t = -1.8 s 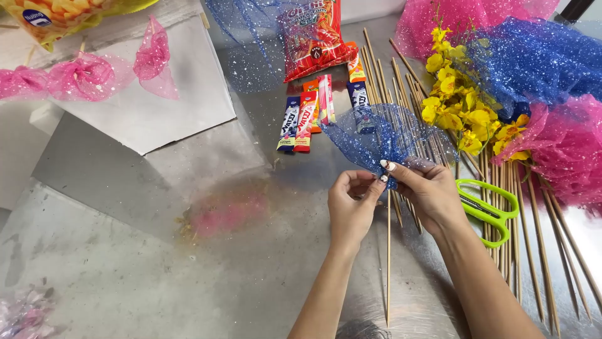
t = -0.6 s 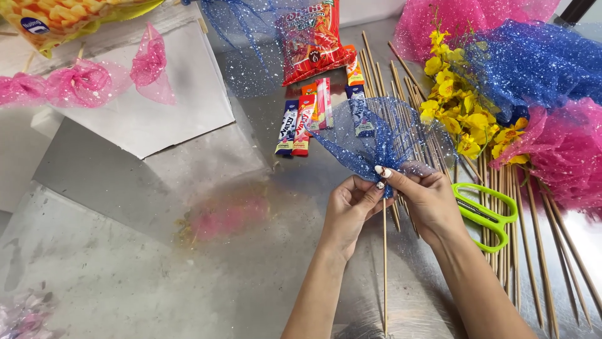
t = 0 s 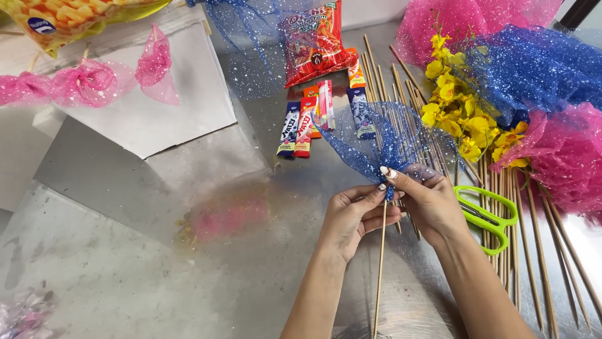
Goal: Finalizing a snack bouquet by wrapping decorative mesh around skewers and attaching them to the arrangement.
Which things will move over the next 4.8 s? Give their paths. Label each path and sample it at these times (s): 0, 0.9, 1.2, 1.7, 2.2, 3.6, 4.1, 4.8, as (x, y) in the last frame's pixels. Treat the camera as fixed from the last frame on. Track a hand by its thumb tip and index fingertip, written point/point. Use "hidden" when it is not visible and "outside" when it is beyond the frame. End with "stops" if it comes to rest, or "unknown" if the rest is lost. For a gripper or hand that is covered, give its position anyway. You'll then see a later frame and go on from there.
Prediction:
wooden skewer with blue glitter mesh: (388, 158) (383, 166) (377, 161) (304, 162) (304, 160) (314, 167) (317, 168) (311, 168)
roll of clear tape: hidden hidden hidden (354, 214) (354, 214) (343, 214) stops
left hand: (388, 187)/(388, 190) (384, 191)/(381, 193) (375, 187)/(372, 188) (308, 183)/(310, 181) (307, 180)/(308, 180) (319, 185)/(323, 190) (323, 188)/(323, 190) (316, 187)/(319, 187)
right hand: (386, 173)/(395, 176) (404, 166)/(389, 172) (393, 205)/(381, 203) (359, 234)/(353, 215) (366, 200)/(361, 200) (353, 233)/(343, 231) (358, 220)/(339, 217) (361, 221)/(338, 221)

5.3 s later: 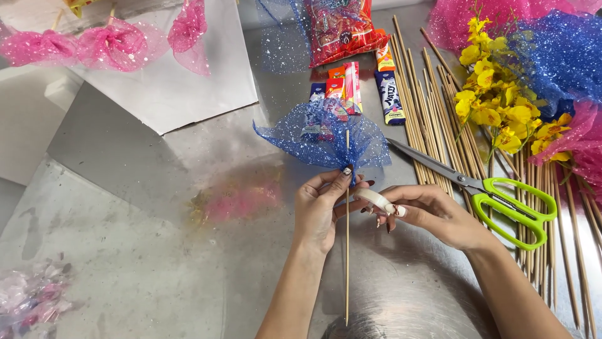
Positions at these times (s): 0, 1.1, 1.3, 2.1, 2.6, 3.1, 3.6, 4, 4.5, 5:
wooden skewer with blue glitter mesh: (345, 153) (343, 153) (343, 153) (345, 153) (344, 153) (343, 153) (345, 154) (345, 155) (338, 153) (317, 151)
roll of clear tape: (374, 200) (373, 199) (373, 199) (375, 198) (372, 197) (374, 198) (375, 198) (374, 197) (371, 190) (358, 178)
left hand: (349, 173)/(350, 173) (348, 171)/(349, 172) (347, 171)/(348, 172) (349, 172)/(350, 172) (349, 172)/(349, 172) (347, 171)/(348, 171) (351, 173)/(350, 172) (351, 172)/(350, 172) (345, 172)/(346, 173) (330, 167)/(330, 165)
right hand: (395, 211)/(372, 209) (396, 209)/(373, 209) (395, 209)/(373, 209) (392, 196)/(377, 213) (391, 206)/(372, 208) (396, 206)/(372, 209) (393, 199)/(379, 213) (389, 200)/(374, 209) (386, 195)/(384, 179) (378, 192)/(392, 180)

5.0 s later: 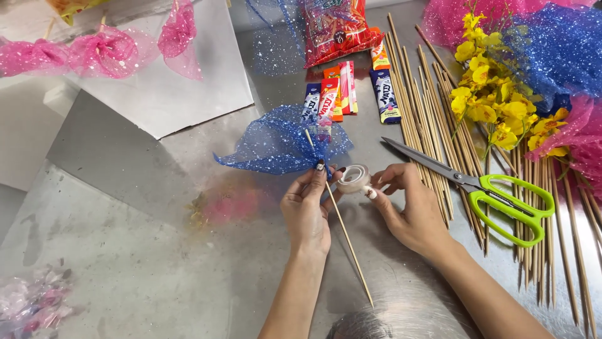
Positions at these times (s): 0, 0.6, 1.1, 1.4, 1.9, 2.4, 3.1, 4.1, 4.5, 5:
wooden skewer with blue glitter mesh: (311, 153) (322, 156) (324, 158) (312, 157) (325, 158) (321, 157) (315, 155) (337, 158) (327, 157) (344, 162)
roll of clear tape: (353, 178) (361, 185) (359, 189) (353, 182) (360, 188) (357, 185) (369, 185) (368, 194) (357, 188) (364, 199)
left hand: (324, 167)/(325, 166) (335, 172)/(334, 170) (336, 173)/(334, 173) (324, 170)/(325, 170) (337, 174)/(336, 174) (334, 171)/(333, 172) (329, 171)/(327, 170) (348, 175)/(348, 177) (335, 174)/(335, 177) (350, 179)/(348, 182)
right hand: (373, 192)/(387, 179) (379, 185)/(383, 187) (380, 191)/(382, 198) (383, 186)/(387, 184) (379, 187)/(384, 195) (387, 189)/(382, 195) (380, 190)/(393, 149) (377, 205)/(388, 146) (394, 184)/(394, 166) (384, 190)/(384, 199)

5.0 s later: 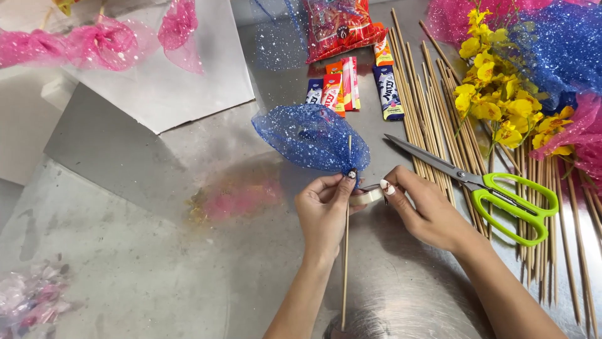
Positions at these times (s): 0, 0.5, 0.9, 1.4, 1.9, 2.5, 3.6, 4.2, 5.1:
wooden skewer with blue glitter mesh: (346, 158) (348, 161) (345, 157) (388, 159) (395, 167) (401, 168) (409, 194) (402, 190) (408, 192)
roll of clear tape: (367, 196) (365, 199) (367, 194) (394, 202) (401, 211) (398, 219) (389, 280) (394, 241) (406, 251)
left hand: (352, 176)/(350, 179) (352, 177)/(348, 180) (351, 174)/(352, 177) (380, 181)/(383, 180) (385, 193)/(389, 187) (393, 190)/(388, 185) (397, 217)/(392, 214) (386, 216)/(393, 203) (399, 222)/(403, 206)
right hand: (387, 187)/(386, 196) (387, 192)/(387, 200) (401, 176)/(396, 195) (439, 195)/(418, 173) (438, 196)/(429, 197) (443, 235)/(435, 232) (408, 250)/(402, 249) (413, 220)/(411, 224) (405, 206)/(405, 203)

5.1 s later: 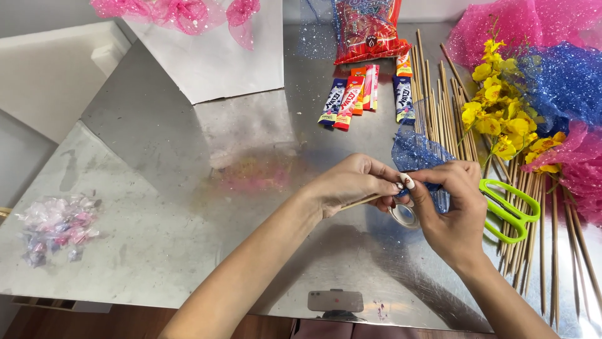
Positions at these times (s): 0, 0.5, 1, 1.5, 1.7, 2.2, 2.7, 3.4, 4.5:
wooden skewer with blue glitter mesh: (414, 169) (415, 167) (420, 172) (423, 168) (424, 170) (424, 180) (431, 179) (438, 185) (451, 234)
roll of clear tape: (405, 215) (413, 212) (416, 202) (409, 200) (408, 197) (388, 210) (417, 207) (411, 219) hidden
left hand: (403, 194)/(407, 185) (409, 187)/(412, 186) (405, 184)/(407, 179) (399, 179)/(394, 178) (400, 181)/(399, 178) (398, 189)/(401, 188) (406, 187)/(404, 185) (411, 190)/(406, 190) (425, 231)/(421, 230)
right hand: (410, 179)/(410, 175) (410, 179)/(434, 137) (455, 171)/(452, 152) (426, 212)/(396, 201) (424, 204)/(394, 203) (398, 213)/(373, 216) (431, 230)/(386, 204) (446, 201)/(427, 211) (434, 200)/(404, 206)

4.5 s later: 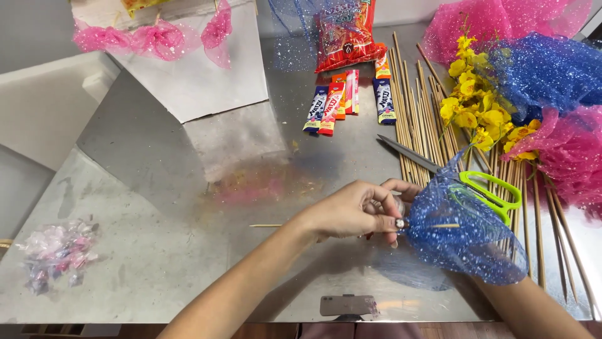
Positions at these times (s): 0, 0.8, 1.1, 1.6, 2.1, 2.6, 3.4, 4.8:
wooden skewer with blue glitter mesh: (423, 226) (421, 252) (420, 254) (413, 224) (401, 164) (407, 163) (398, 157) (395, 159)
roll of clear tape: hidden (404, 222) (404, 224) (395, 194) (412, 185) (412, 194) (418, 210) (384, 215)
left hand: (400, 225)/(395, 225) (387, 250)/(380, 224) (388, 252)/(383, 247) (381, 222)/(380, 219) (385, 188)/(383, 182) (373, 186)/(384, 185) (373, 178)/(378, 172) (373, 170)/(371, 178)
right hand: (411, 195)/(384, 203) (439, 183)/(409, 205) (422, 188)/(402, 213) (388, 199)/(390, 190) (413, 188)/(400, 165) (412, 196)/(403, 176) (420, 215)/(403, 197) (388, 233)/(406, 214)

